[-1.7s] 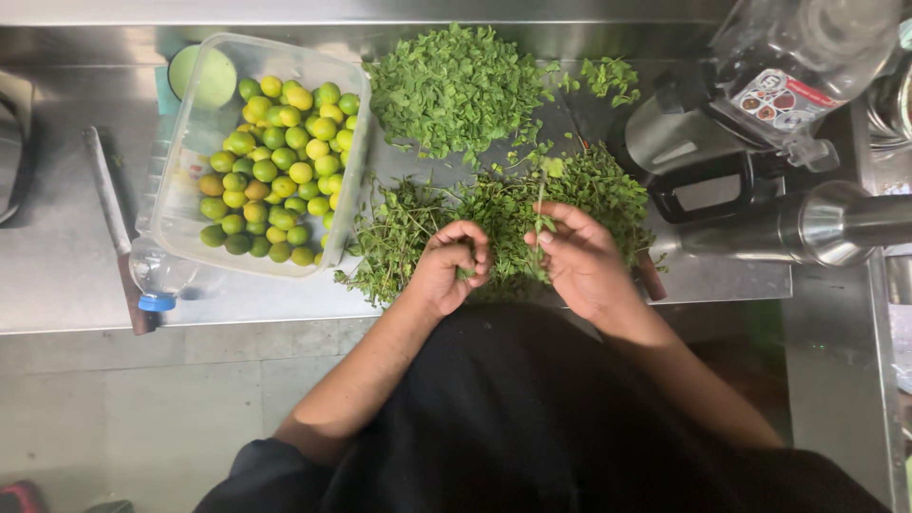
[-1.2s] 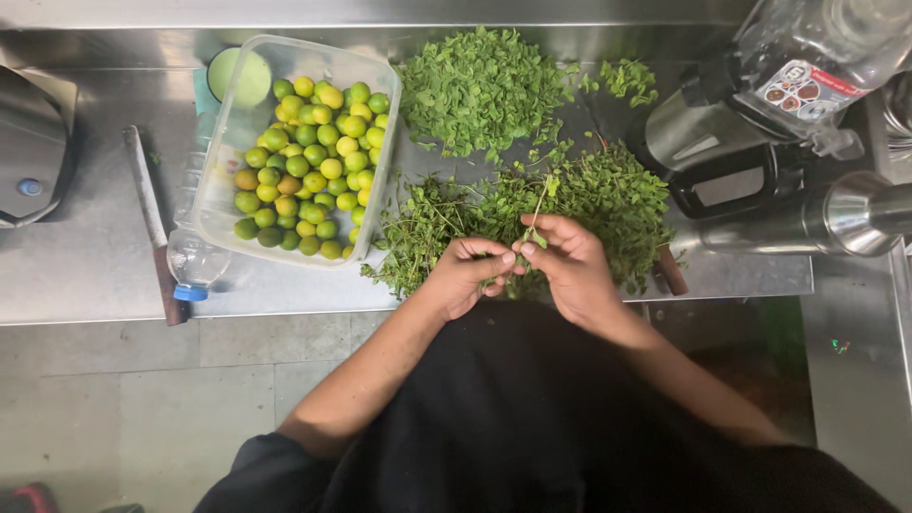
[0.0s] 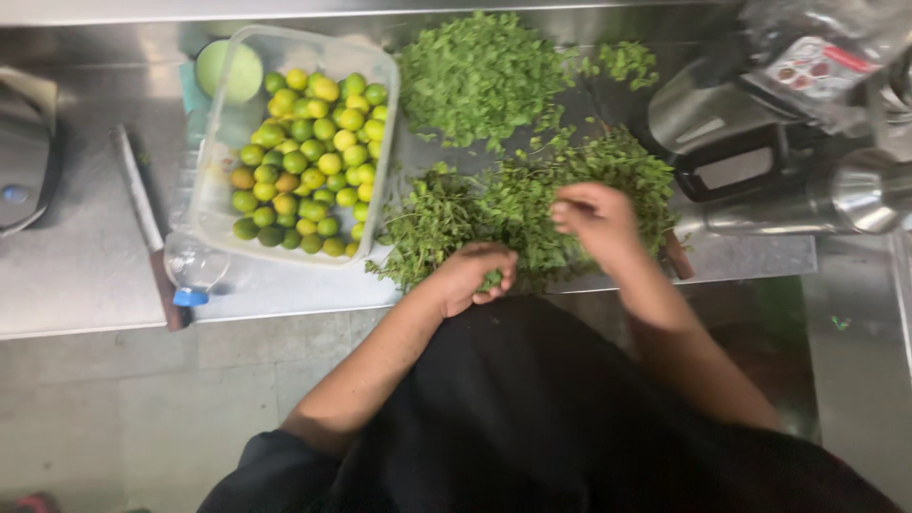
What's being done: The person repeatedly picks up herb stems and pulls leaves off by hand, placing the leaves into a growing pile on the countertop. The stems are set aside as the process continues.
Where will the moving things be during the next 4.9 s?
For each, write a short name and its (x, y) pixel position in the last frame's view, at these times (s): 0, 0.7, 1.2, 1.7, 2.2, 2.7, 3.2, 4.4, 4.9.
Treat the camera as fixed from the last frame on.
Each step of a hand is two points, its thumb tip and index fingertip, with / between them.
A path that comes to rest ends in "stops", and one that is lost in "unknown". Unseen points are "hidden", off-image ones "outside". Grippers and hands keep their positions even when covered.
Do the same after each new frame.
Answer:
leafy herb sprig: hidden (543, 242) (530, 247) (526, 243) (522, 251) (498, 256) (511, 260) (514, 251) (473, 219)
handful of plucked herb leaves: (492, 279) (472, 265) (492, 252) (486, 258) (490, 257) (489, 271) (494, 273) (486, 268) (462, 257)
left hand: (513, 258)/(507, 272) (484, 236)/(478, 252) (519, 264)/(517, 249) (493, 222)/(508, 234) (522, 263)/(523, 262) (503, 252)/(511, 255) (515, 263)/(517, 254) (512, 254)/(509, 249) (466, 219)/(473, 224)
right hand: (559, 207)/(555, 195) (549, 241)/(552, 235) (538, 253)/(536, 228) (540, 247)/(541, 216) (526, 258)/(522, 239) (569, 225)/(565, 215) (529, 262)/(525, 254) (531, 263)/(527, 235) (543, 246)/(546, 224)

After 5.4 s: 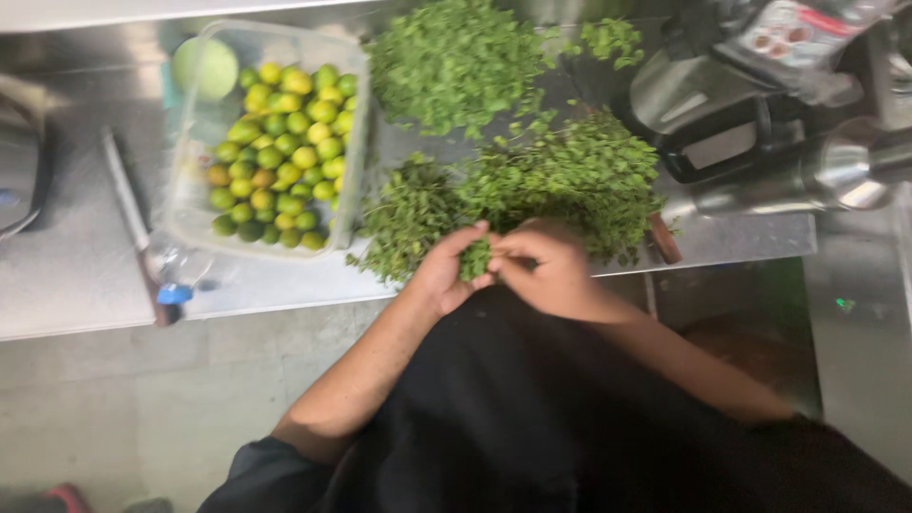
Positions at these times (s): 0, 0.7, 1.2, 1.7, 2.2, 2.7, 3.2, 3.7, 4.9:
leafy herb sprig: hidden hidden hidden hidden (635, 214) (567, 224) (504, 223) (500, 212) (476, 222)
handful of plucked herb leaves: (475, 259) (479, 264) (484, 262) (483, 268) (503, 270) (527, 281) hidden hidden hidden
left hand: (478, 226)/(489, 234) (489, 238)/(496, 247) (490, 233)/(497, 239) (483, 239)/(493, 245) (507, 244)/(516, 242) (544, 254)/(550, 246) (537, 250)/(544, 246) (510, 248)/(508, 254) (454, 217)/(454, 212)
right hand: (498, 257)/(497, 247) (574, 218)/(581, 212) (613, 195)/(626, 187) (562, 256)/(569, 252) (618, 207)/(616, 193) (604, 230)/(596, 220) (544, 259)/(541, 249) (542, 232)/(538, 234) (507, 235)/(509, 230)

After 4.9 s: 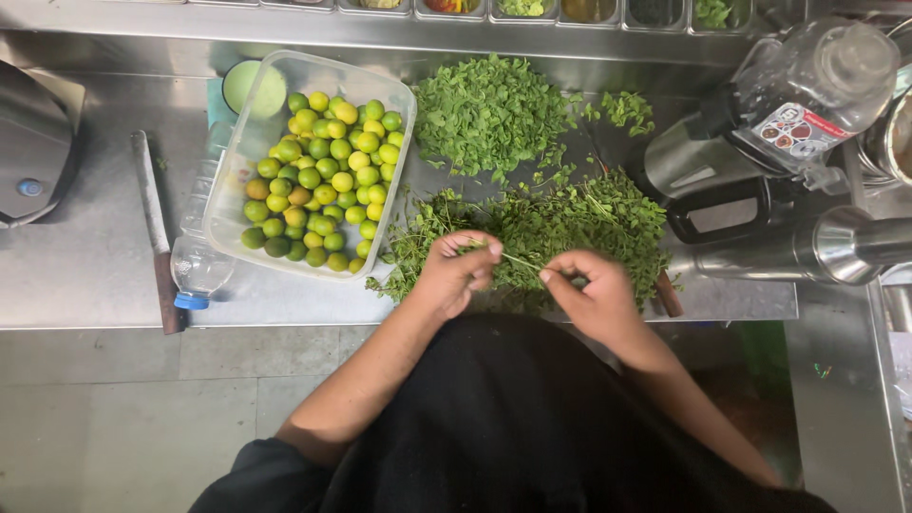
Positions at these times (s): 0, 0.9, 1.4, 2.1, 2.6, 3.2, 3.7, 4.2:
leafy herb sprig: (516, 259) (527, 229) (549, 232) hidden hidden hidden hidden hidden
leafy herb sprig: hidden hidden hidden hidden (527, 252) (541, 226) (506, 274) (533, 277)
handful of plucked herb leaves: hidden hidden (499, 303) (509, 327) (486, 301) (488, 298) (494, 276) (474, 275)
left hand: (495, 252)/(496, 247) (529, 283)/(527, 280) (525, 291)/(535, 287) (526, 324)/(531, 328) (495, 287)/(497, 283) (518, 280)/(523, 273) (523, 283)/(516, 276) (501, 265)/(497, 261)
right hand: (545, 275)/(547, 271) (545, 274)/(538, 263) (553, 266)/(541, 256) (520, 236)/(516, 226) (550, 272)/(554, 270) (555, 275)/(559, 271) (533, 289)/(539, 284) (565, 286)/(571, 282)

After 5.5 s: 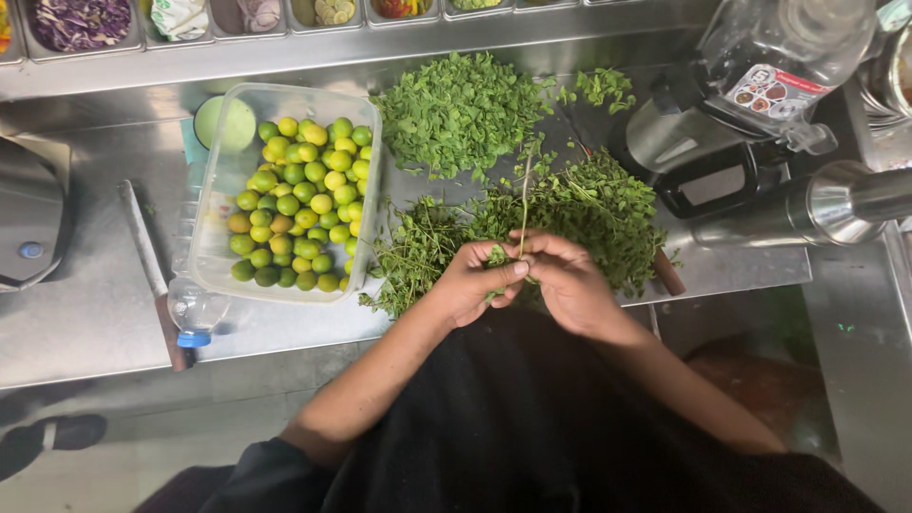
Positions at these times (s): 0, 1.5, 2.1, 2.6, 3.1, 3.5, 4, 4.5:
leafy herb sprig: hidden hidden hidden (608, 254) (647, 217) (671, 204) (649, 213) (599, 253)
handful of plucked herb leaves: (496, 262) (503, 322) (493, 288) (512, 293) (557, 268) (568, 274) (583, 282) (551, 279)
left hand: (521, 267)/(520, 263) (520, 315)/(526, 324) (500, 254)/(509, 283) (524, 271)/(529, 277) (579, 275)/(586, 244) (554, 255)/(563, 254) (617, 289)/(617, 270) (573, 284)/(581, 284)
right hand: (529, 264)/(522, 252) (523, 221)/(521, 210) (590, 252)/(592, 246) (611, 244)/(613, 239) (630, 252)/(632, 245) (661, 231)/(656, 221) (639, 244)/(636, 235) (598, 258)/(591, 225)

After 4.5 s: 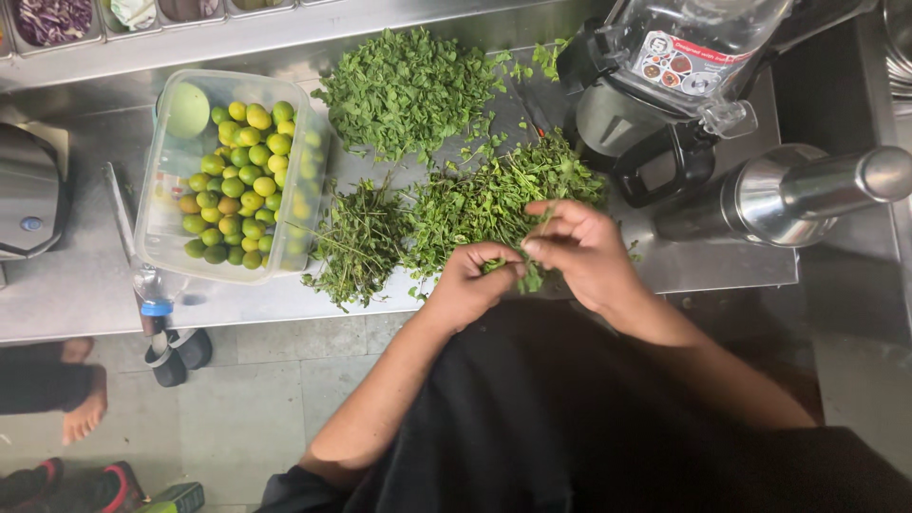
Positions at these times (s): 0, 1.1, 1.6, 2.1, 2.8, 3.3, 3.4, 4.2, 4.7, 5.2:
leafy herb sprig: (539, 239) (453, 251) (441, 262) (491, 295) (490, 257) (417, 229) (414, 229) hidden hidden hidden
handful of plucked herb leaves: (492, 266) (424, 273) (421, 282) (403, 252) (403, 249) (391, 246) (389, 245) (369, 284) (420, 277) (405, 280)
left hand: (515, 272)/(523, 272) (432, 239)/(450, 251) (436, 245)/(437, 260) (434, 254)/(437, 243) (436, 249)/(432, 255) (413, 243)/(408, 238) (410, 240)/(406, 239) (366, 247)/(378, 249) (407, 242)/(422, 233) (407, 240)/(414, 255)
right hand: (531, 245)/(528, 211) (463, 249)/(460, 248) (446, 262)/(447, 262) (459, 260)/(459, 259) (464, 251)/(461, 258) (443, 264)/(438, 263) (440, 262)/(437, 263) (454, 270)/(458, 284) (405, 258)/(389, 261) (531, 210)/(529, 204)

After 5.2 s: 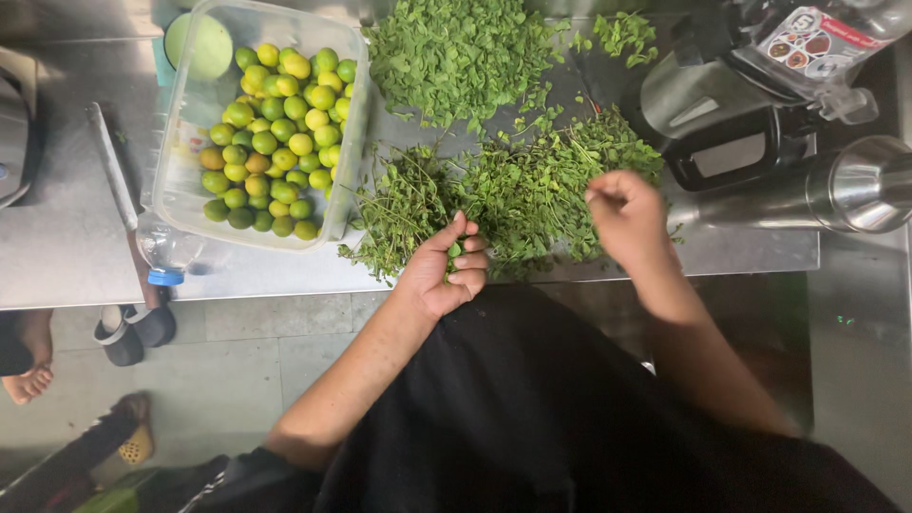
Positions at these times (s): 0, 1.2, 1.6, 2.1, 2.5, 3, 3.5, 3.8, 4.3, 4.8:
small bunch of herb sprigs: hidden hidden (579, 225) (594, 190) (533, 221) (498, 264) (514, 248) (578, 191) (493, 235) (483, 230)
handful of plucked herb leaves: (453, 256) (452, 253) (453, 254) (459, 257) (464, 254) (478, 277) (473, 275) (457, 274) (470, 270) (465, 266)
left hand: (457, 214)/(465, 231) (457, 215)/(463, 234) (459, 214)/(465, 233) (464, 216)/(472, 235) (464, 217)/(478, 223) (501, 249)/(515, 240) (499, 254)/(497, 248) (477, 251)/(476, 242) (487, 236)/(490, 234) (481, 226)/(479, 227)
right hand: (588, 193)/(587, 187) (575, 225)/(581, 224) (565, 222)/(573, 219) (601, 204)/(604, 195) (559, 219)/(547, 204) (525, 255)/(521, 243) (547, 231)/(551, 227) (614, 186)/(620, 176) (530, 236)/(524, 227) (523, 240)/(521, 230)

